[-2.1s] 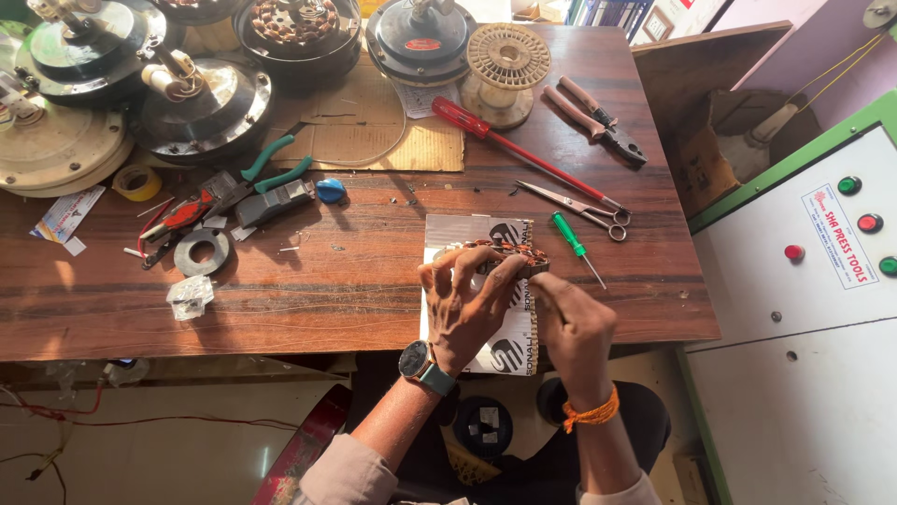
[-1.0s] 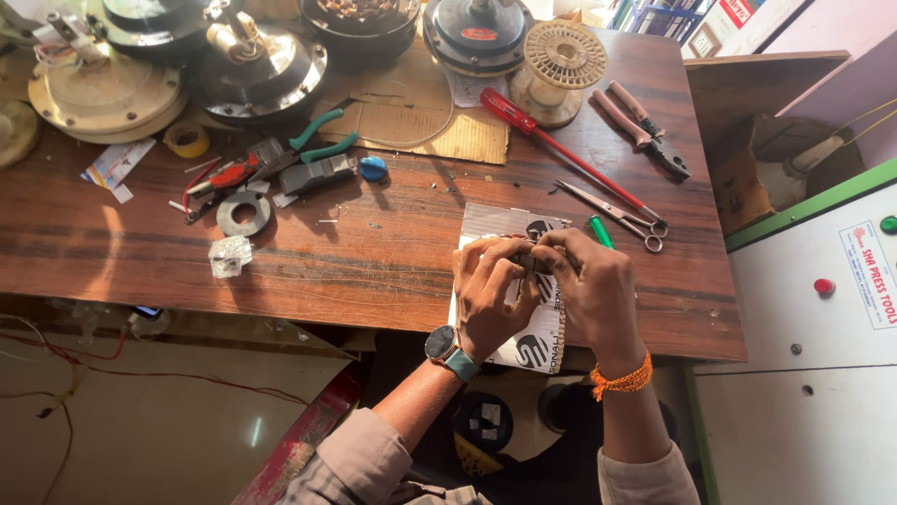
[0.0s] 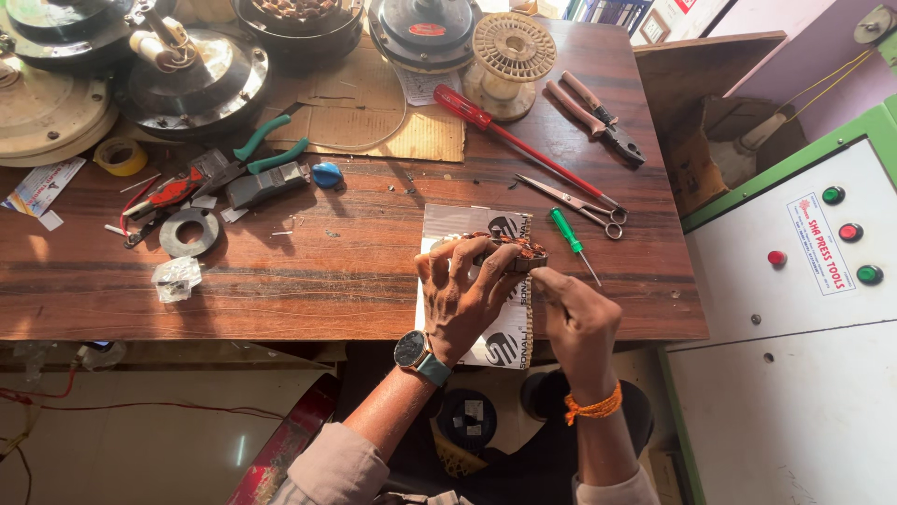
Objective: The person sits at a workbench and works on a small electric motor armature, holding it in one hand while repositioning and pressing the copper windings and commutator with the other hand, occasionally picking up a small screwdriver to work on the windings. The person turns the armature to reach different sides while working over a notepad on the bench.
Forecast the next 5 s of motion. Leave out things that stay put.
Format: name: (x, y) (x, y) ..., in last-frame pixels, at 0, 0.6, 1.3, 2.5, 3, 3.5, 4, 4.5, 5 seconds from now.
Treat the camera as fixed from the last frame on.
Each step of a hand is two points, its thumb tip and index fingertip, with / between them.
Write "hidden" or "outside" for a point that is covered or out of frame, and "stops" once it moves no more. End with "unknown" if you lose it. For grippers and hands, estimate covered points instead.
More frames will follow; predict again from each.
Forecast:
copper-wound motor armature: (496, 252) (518, 257) (492, 268) (519, 269) (521, 264) (537, 262) (528, 266) (532, 261) (532, 258)
left hand: (520, 274)/(513, 245) (532, 295)/(529, 290) (513, 284)/(499, 289) (546, 288)/(537, 257) (518, 279)/(544, 258) (550, 309)/(552, 304) (542, 283)/(532, 286) (547, 285)/(542, 279) (562, 287)/(554, 251)
right hand: (538, 281)/(537, 268) (541, 312)/(543, 300) (513, 237)/(520, 230) (571, 289)/(562, 280) (558, 307)/(551, 295) (558, 325)/(556, 316) (563, 245)/(564, 243) (555, 215)/(558, 217) (577, 227)/(579, 224)

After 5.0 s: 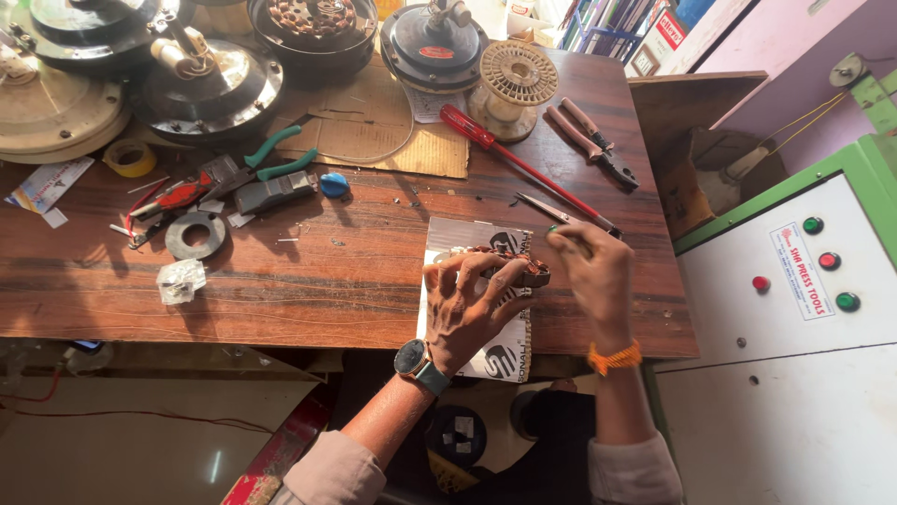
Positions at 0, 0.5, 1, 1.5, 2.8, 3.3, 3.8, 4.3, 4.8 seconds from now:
left hand: (531, 300)/(522, 260) (521, 289)/(511, 261) (523, 311)/(531, 308) (526, 299)/(519, 293) (517, 278)/(532, 260) (530, 310)/(538, 303) (515, 288)/(512, 285) (516, 279)/(511, 267) (526, 277)/(532, 256)
right hand: (552, 238)/(555, 236) (537, 310)/(528, 299) (534, 329)/(534, 317) (544, 319)/(543, 312) (532, 300)/(527, 296) (539, 327)/(538, 314) (536, 271)/(541, 267) (526, 235)/(531, 232) (551, 275)/(552, 261)

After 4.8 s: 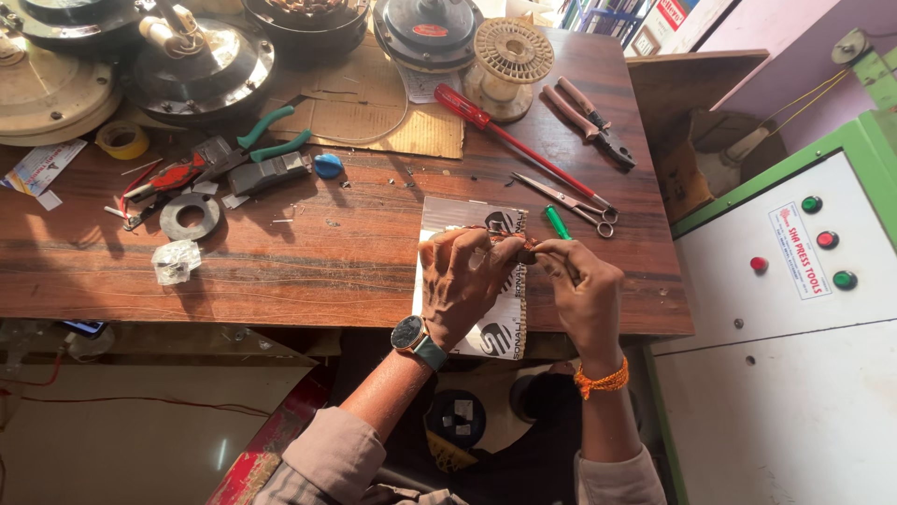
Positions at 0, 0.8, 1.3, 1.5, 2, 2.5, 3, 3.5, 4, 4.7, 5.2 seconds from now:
copper-wound motor armature: (489, 245) (510, 247) (497, 247) (488, 244) (497, 241) (500, 243) (499, 244) (504, 239) (492, 219) (485, 219) (485, 217)
white printed cardboard pad: (471, 276) (471, 276) (471, 276) (471, 276) (471, 276) (471, 276) (471, 276) (471, 276) (470, 254) (465, 245) (465, 245)
left hand: (514, 259)/(519, 236) (518, 290)/(540, 280) (503, 263)/(497, 267) (502, 259)/(496, 260) (523, 273)/(526, 236) (514, 257)/(519, 234) (511, 254)/(516, 232) (499, 255)/(528, 226) (487, 237)/(509, 212) (466, 269)/(498, 244) (477, 250)/(471, 246)
right hand: (539, 256)/(541, 242) (525, 301)/(523, 290) (524, 257)/(527, 254) (507, 233)/(513, 230) (539, 229)/(540, 226) (533, 270)/(533, 256) (537, 268)/(538, 255) (535, 278)/(529, 256) (498, 273)/(497, 249) (495, 285)/(493, 268) (507, 278)/(507, 272)

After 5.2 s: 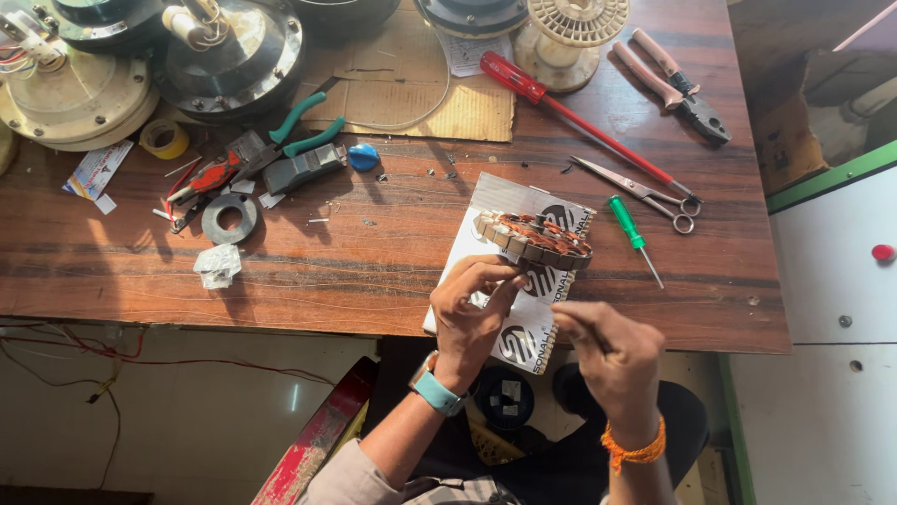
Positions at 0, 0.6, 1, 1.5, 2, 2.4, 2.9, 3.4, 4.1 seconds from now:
copper-wound motor armature: (534, 240) (538, 237) (542, 225) (551, 227) (557, 232) (544, 232) (546, 238) (543, 231) (554, 237)
left hand: (524, 280)/(516, 274) (535, 275)/(529, 277) (566, 287)/(572, 259) (564, 273)/(571, 231) (543, 315)/(579, 291) (539, 267)/(519, 266) (531, 262)/(518, 264) (537, 259)/(526, 251) (548, 275)/(585, 253)
right hand: (559, 319)/(559, 309) (571, 212)/(572, 205) (574, 196)/(573, 194) (573, 281)/(576, 275) (551, 303)/(557, 301) (556, 318)/(559, 311) (560, 235)/(562, 230) (594, 207)/(594, 201) (558, 283)/(558, 274)

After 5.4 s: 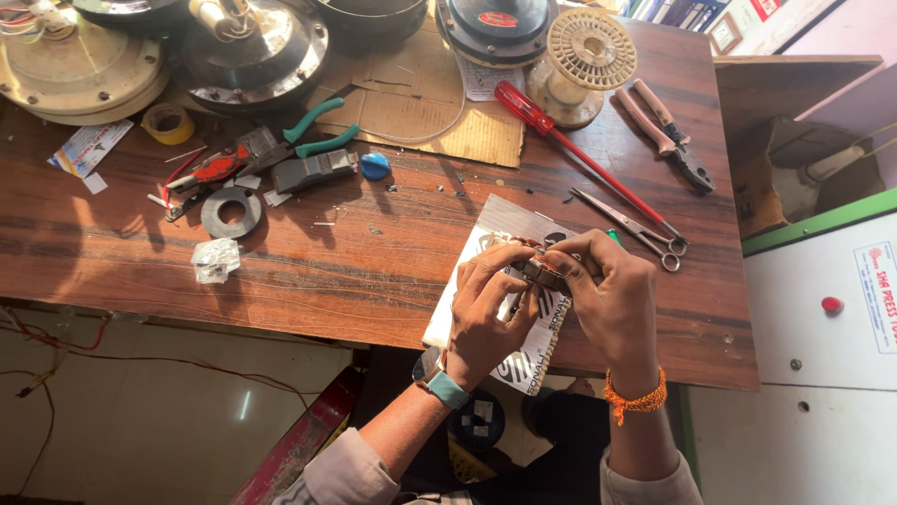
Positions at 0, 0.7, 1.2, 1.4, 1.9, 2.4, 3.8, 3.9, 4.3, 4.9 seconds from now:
copper-wound motor armature: (530, 265) (546, 265) (548, 268) (546, 271) (527, 273) (539, 270) (521, 274) (519, 272) (541, 276) (544, 274)
left hand: (533, 289)/(525, 290) (564, 305)/(573, 270) (553, 320)/(563, 315) (544, 317)/(541, 312) (532, 294)/(519, 294) (557, 311)/(562, 268) (524, 292)/(511, 294) (521, 291)/(512, 290) (527, 304)/(565, 275) (533, 308)/(568, 297)
right hand: (551, 255)/(555, 250) (581, 310)/(586, 296) (547, 328)/(551, 321) (552, 336)/(554, 326) (550, 261)/(556, 252) (593, 288)/(594, 278) (539, 258)/(548, 248) (543, 253)/(549, 243) (594, 280)/(599, 268) (548, 321)/(548, 310)

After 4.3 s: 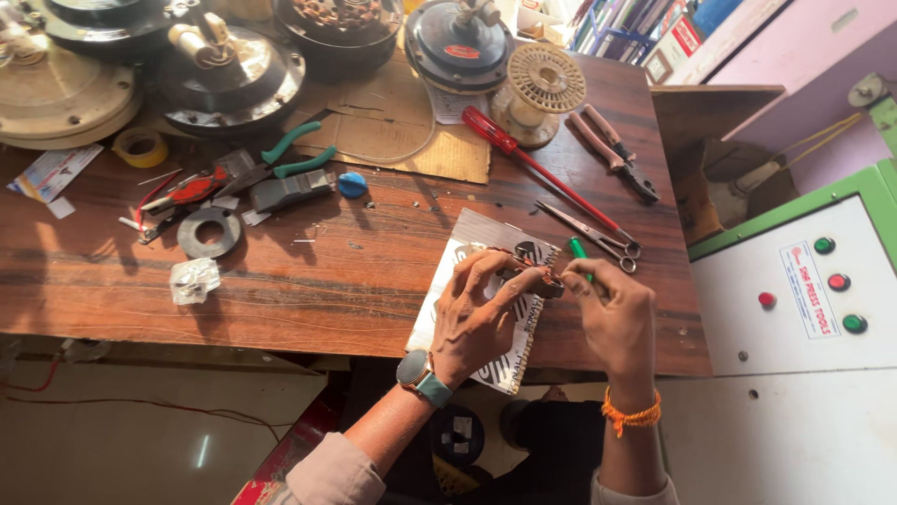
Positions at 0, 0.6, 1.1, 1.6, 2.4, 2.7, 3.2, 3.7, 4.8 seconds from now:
left hand: (506, 301)/(539, 269) (511, 305)/(544, 289) (525, 308)/(515, 306) (530, 317)/(534, 311) (514, 298)/(507, 295) (516, 294)/(506, 288) (511, 302)/(538, 266) (510, 300)/(535, 268) (520, 297)/(510, 296)
right hand: (565, 275)/(567, 265) (525, 316)/(525, 305) (544, 326)/(545, 318) (532, 336)/(530, 324) (537, 263)/(537, 253) (536, 242)/(540, 234) (560, 302)/(563, 288) (549, 311)/(554, 294) (527, 287)/(531, 276)

